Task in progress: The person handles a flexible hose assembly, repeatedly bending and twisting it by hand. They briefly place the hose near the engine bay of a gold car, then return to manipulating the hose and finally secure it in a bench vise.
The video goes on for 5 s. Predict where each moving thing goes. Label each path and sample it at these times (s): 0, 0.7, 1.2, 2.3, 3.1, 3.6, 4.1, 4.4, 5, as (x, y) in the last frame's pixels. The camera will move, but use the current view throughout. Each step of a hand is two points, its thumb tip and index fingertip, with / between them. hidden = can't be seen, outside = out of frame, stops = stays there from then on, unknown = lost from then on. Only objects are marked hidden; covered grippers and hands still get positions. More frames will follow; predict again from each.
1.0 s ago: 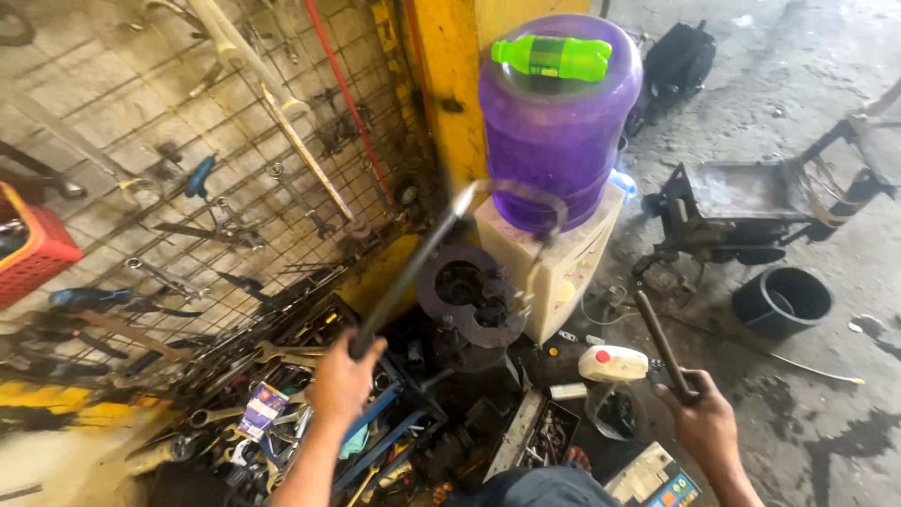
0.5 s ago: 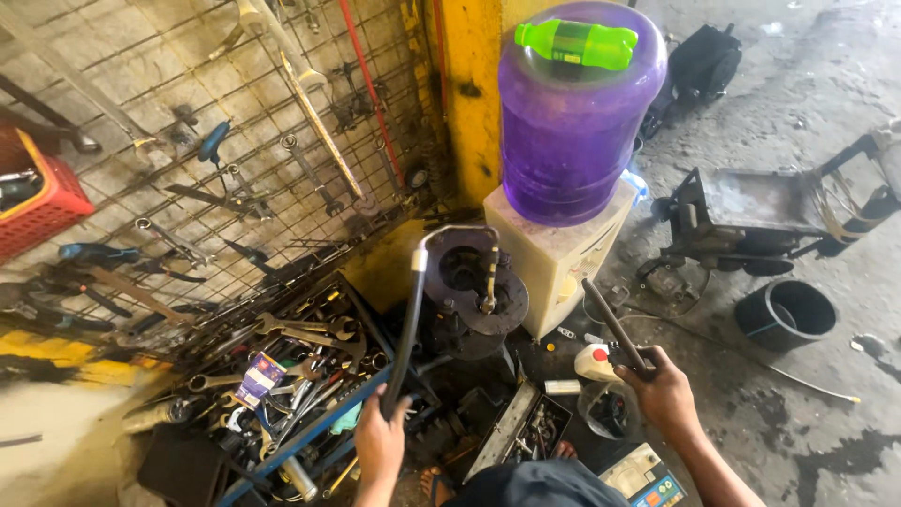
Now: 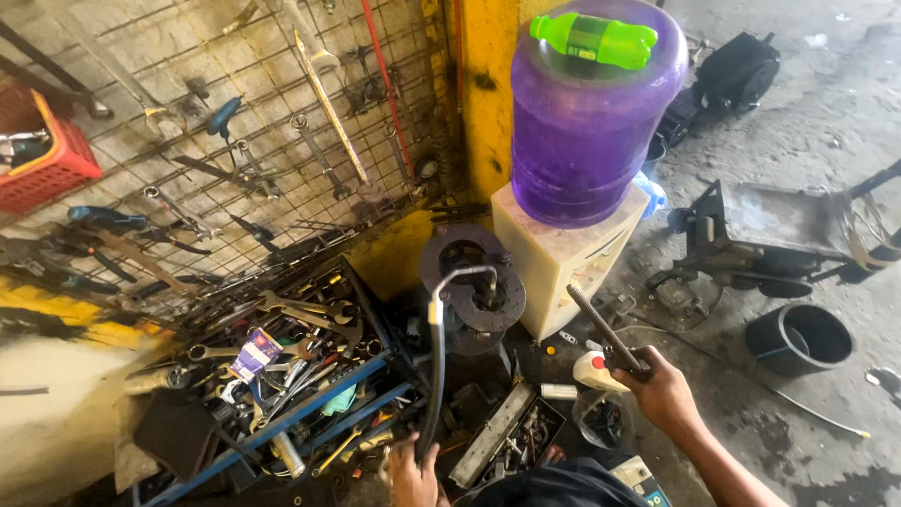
black rubber hose with bent metal ends: (435, 394) (444, 403) (475, 302) (463, 272) (454, 260) (452, 260) (454, 261) (455, 256) (448, 259)
dark metal bar: (605, 328) (598, 329) (614, 359) (467, 325) (493, 247) (487, 278) (497, 283) stops
left hand: (437, 442)/(417, 430) (432, 435)/(422, 398) (476, 298)/(470, 292) (469, 285)/(470, 271) (490, 317)/(470, 272) (491, 316)/(470, 251) (491, 308)/(475, 256) (489, 292)/(478, 252) (479, 290)/(474, 256)
right hand: (613, 372)/(630, 357) (611, 367)/(623, 348) (619, 400)/(630, 384) (508, 343)/(509, 313) (506, 279)/(513, 272) (488, 277)/(495, 267) (494, 319)/(504, 296) (552, 329)/(541, 315) (515, 434)/(511, 438)

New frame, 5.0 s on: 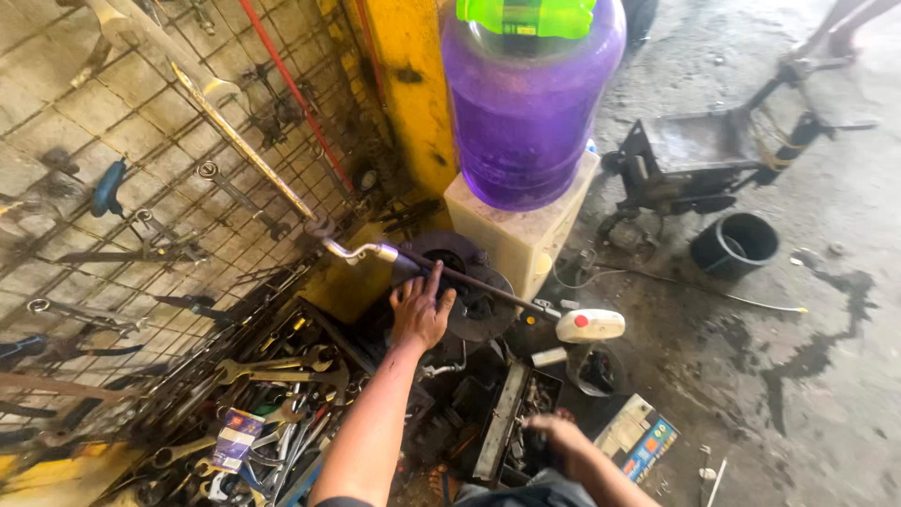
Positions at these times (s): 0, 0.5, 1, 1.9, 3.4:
black rubber hose with bent metal ends: (412, 270) (405, 272) (404, 272) (412, 271) (432, 270)
dark metal bar: (476, 283) (476, 283) (476, 283) (476, 283) (549, 416)
left hand: (454, 293)/(438, 260) (448, 296)/(428, 264) (450, 294)/(427, 263) (457, 300)/(431, 261) (461, 300)/(418, 299)
right hand: (527, 421)/(524, 425) (474, 313)/(465, 307) (456, 302)/(461, 308) (464, 311)/(456, 312) (560, 425)/(564, 432)

